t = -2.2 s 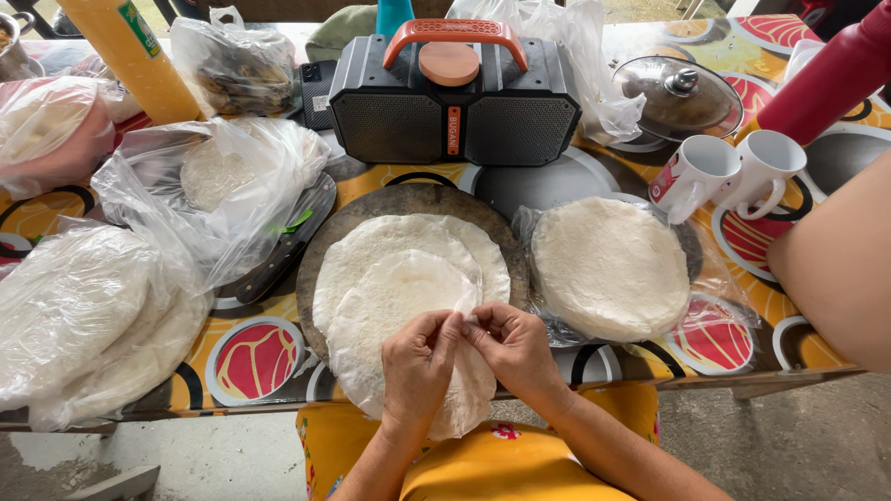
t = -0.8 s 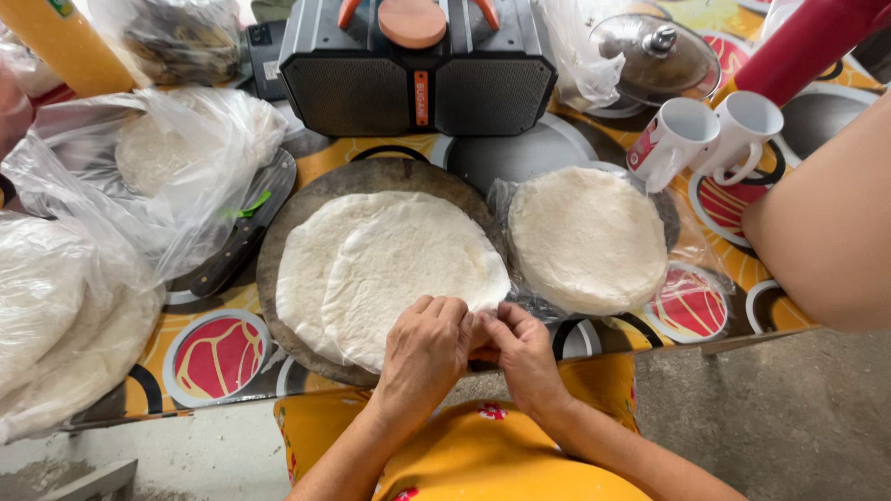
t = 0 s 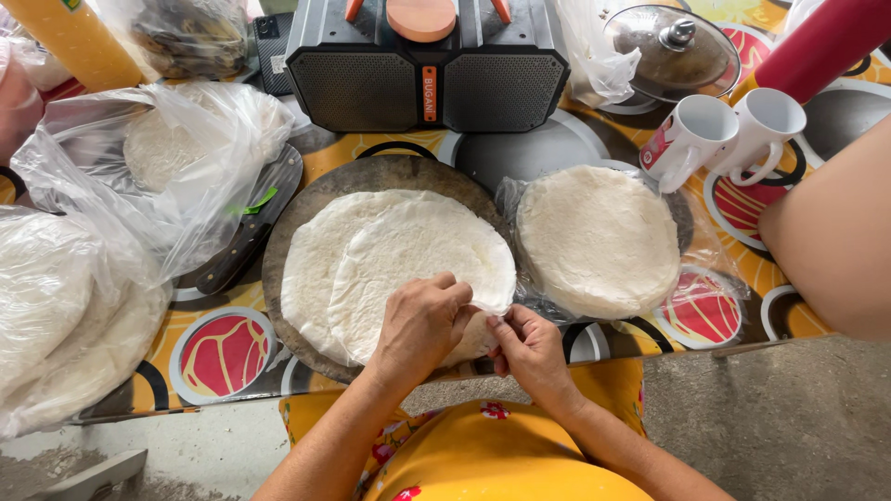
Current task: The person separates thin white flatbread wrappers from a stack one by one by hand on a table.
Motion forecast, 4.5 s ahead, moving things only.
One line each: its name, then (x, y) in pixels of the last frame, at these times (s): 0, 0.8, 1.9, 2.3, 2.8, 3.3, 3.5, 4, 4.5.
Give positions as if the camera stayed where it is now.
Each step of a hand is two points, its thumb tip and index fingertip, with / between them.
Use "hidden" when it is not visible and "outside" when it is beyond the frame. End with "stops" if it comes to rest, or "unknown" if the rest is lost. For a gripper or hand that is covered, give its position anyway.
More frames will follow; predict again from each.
left hand: (474, 307)/(462, 307) (466, 292)/(463, 287) (463, 284)/(458, 286) (492, 305)/(485, 265) (491, 269)/(484, 267) (482, 261)/(479, 262) (485, 262)/(475, 266) (481, 257)/(475, 261) (493, 280)/(476, 254)
right hand: (492, 318)/(486, 327) (501, 300)/(496, 313) (503, 285)/(503, 292) (499, 282)/(499, 280) (503, 274)/(507, 277) (489, 265)/(495, 262) (501, 258)/(500, 263) (491, 263)/(498, 253) (498, 259)/(499, 255)

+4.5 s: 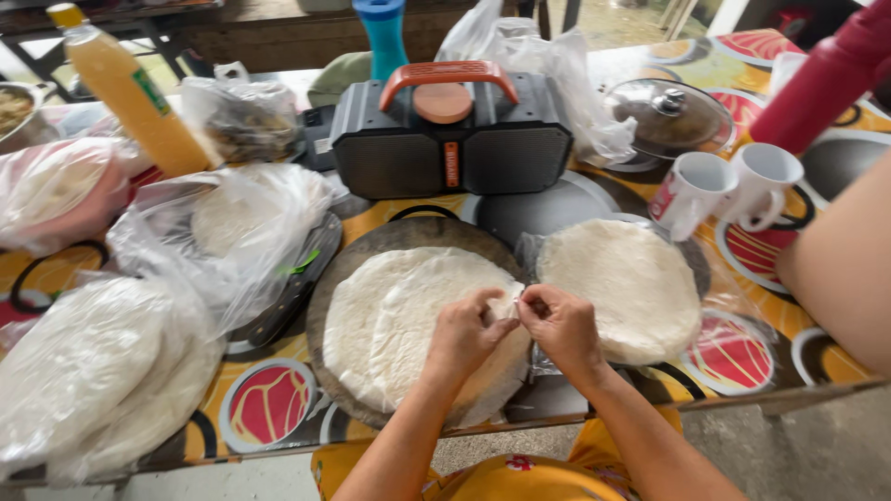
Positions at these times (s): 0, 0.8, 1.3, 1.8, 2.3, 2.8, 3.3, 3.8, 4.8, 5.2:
thin white flatbread wrapper: (452, 334) (446, 337) (454, 337) (448, 337) (454, 333) (456, 327) (467, 329) (466, 325) (444, 328) (413, 343)
left hand: (515, 322)/(498, 299) (498, 303)/(495, 300) (502, 312)/(495, 310) (497, 302)/(492, 299) (483, 288)/(477, 288) (459, 346)/(445, 353) (437, 319)/(431, 319) (464, 350)/(457, 338) (441, 377)/(438, 365) (393, 405)/(363, 389)
right hand: (519, 302)/(519, 299) (509, 305)/(516, 291) (520, 296)/(522, 293) (508, 304)/(507, 304) (504, 293)/(498, 288) (477, 332)/(473, 321) (485, 358)/(488, 335) (473, 380)/(466, 372) (451, 380)/(434, 322) (393, 371)/(398, 362)

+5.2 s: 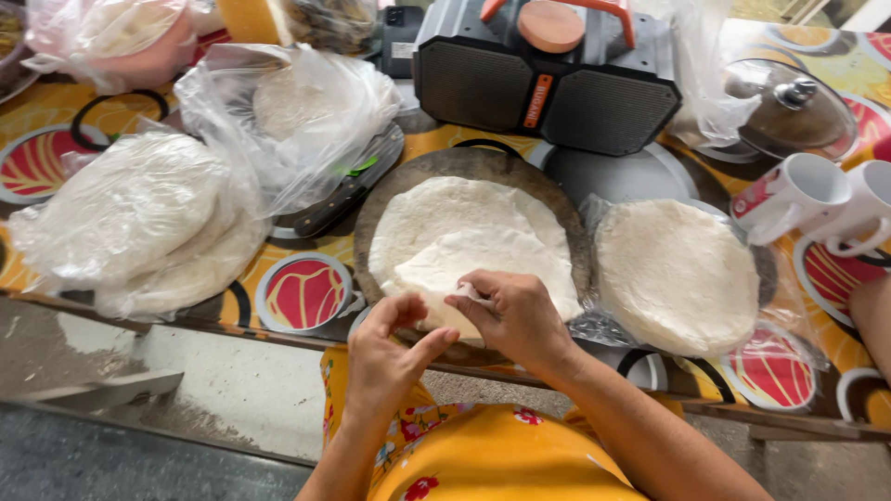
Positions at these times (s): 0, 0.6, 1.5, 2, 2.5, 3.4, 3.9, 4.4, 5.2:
thin white flatbread wrapper: (480, 276) (470, 326) (504, 318) (536, 312) (551, 299) (551, 320) (545, 323) (577, 285) (640, 247)
thin white flatbread wrapper: hidden hidden hidden (489, 305) (496, 296) (533, 320) (526, 319) (539, 281) (536, 224)
left hand: (450, 330)/(422, 307) (431, 314)/(425, 309) (475, 295)/(472, 286) (473, 258)/(472, 262) (485, 266)/(478, 253) (545, 273)/(532, 261) (548, 264)/(538, 264) (522, 238)/(523, 244) (480, 178)/(486, 186)
right hand: (455, 298)/(460, 290) (478, 287)/(477, 283) (524, 274)/(510, 276) (575, 256)/(562, 260) (589, 259)/(576, 257) (562, 248)/(572, 246) (556, 258)/(547, 247) (603, 237)/(593, 236) (709, 202)/(703, 199)

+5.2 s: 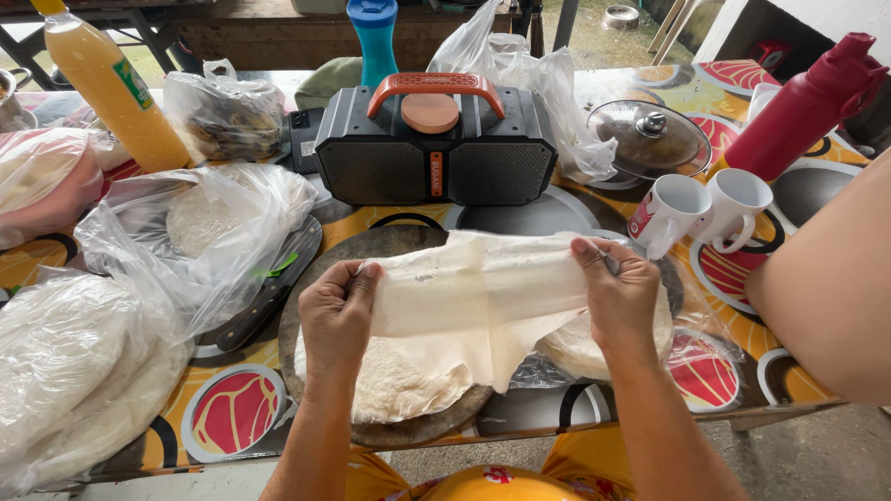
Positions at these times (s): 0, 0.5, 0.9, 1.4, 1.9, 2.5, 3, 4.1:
thin white flatbread wrapper: (536, 295) (573, 274) (589, 273) (608, 266) (684, 264) (654, 323) (606, 241) (595, 302)
thin white flatbread wrapper: (429, 299) (432, 289) (436, 284) (428, 287) (405, 315) (420, 314) stops
left hand: (372, 266)/(382, 270) (361, 248)/(371, 251) (352, 244)/(361, 248) (352, 251)/(357, 256) (339, 266)/(330, 270) (615, 288)/(618, 259) (573, 183)/(585, 176) (382, 302)/(365, 273)
right hand: (579, 245)/(576, 242) (639, 227)/(639, 224) (666, 219)/(665, 220) (697, 218)/(697, 217) (759, 199)/(757, 200) (679, 270)/(681, 252) (702, 201)/(708, 191) (567, 353)/(568, 344)

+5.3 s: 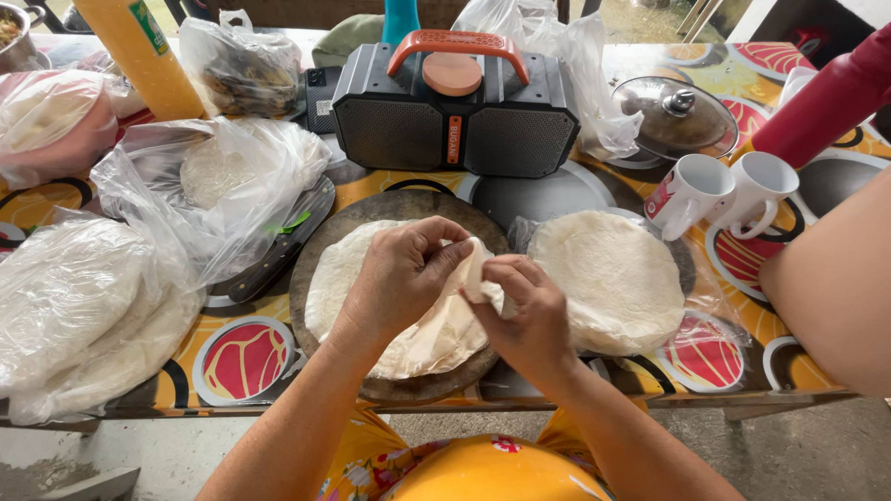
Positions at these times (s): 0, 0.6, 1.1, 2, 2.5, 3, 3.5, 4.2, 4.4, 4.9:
thin white flatbread wrapper: (445, 306) (624, 283) (666, 155) (603, 269) stops
thin stack of round white wrappers: (390, 299) (390, 299) (390, 299) (390, 299) (390, 299) (373, 290) (432, 317) (436, 323) stops
left hand: (468, 247)/(463, 242) (561, 251)/(575, 225) (632, 141)/(617, 149) (533, 301)/(524, 277) (349, 393)/(338, 370) (358, 400)/(351, 377) (391, 403)/(394, 401) (382, 391)/(370, 369) (377, 390)/(367, 370) (390, 400)/(378, 372)
right hand: (459, 292)/(476, 272) (705, 239)/(696, 228) (737, 161)/(730, 164) (659, 333)/(663, 324) (501, 341)/(506, 326) (451, 288)/(463, 274) (526, 322)/(536, 302) (512, 388)/(503, 375) (516, 389)/(506, 372) (510, 395)/(496, 377)

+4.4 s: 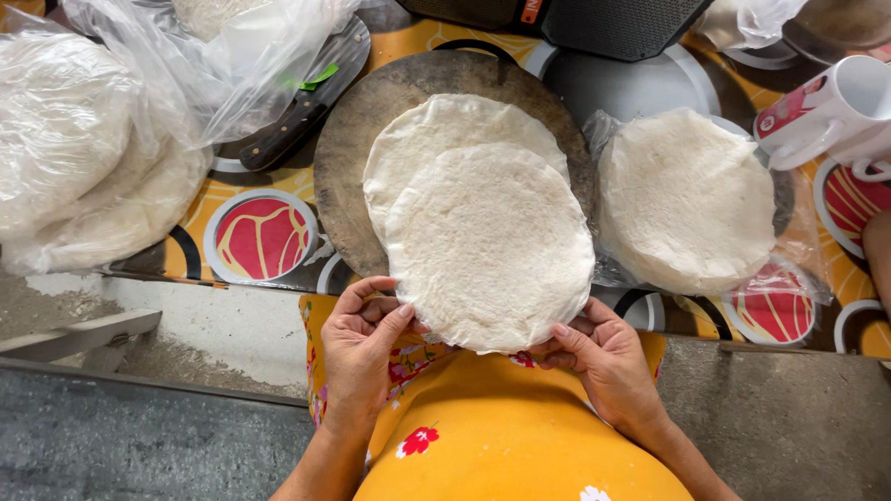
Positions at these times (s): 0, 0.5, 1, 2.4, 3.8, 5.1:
thin stack of round white wrappers: (490, 248) (486, 252) (478, 260) (457, 256) (455, 251) (510, 240)
black-handled cleaver: (317, 89) (317, 89) (317, 89) (317, 89) (317, 86) outside
left hand: (405, 307)/(394, 283) (418, 318)/(406, 284) (401, 324)/(370, 286) (520, 312)/(511, 312) (305, 141)/(275, 127) (687, 335)/(702, 306)
right hand: (561, 326)/(550, 304) (553, 332)/(539, 308) (582, 293)/(566, 286) (532, 322)/(522, 316) (548, 284)/(536, 287) (684, 349)/(675, 299)

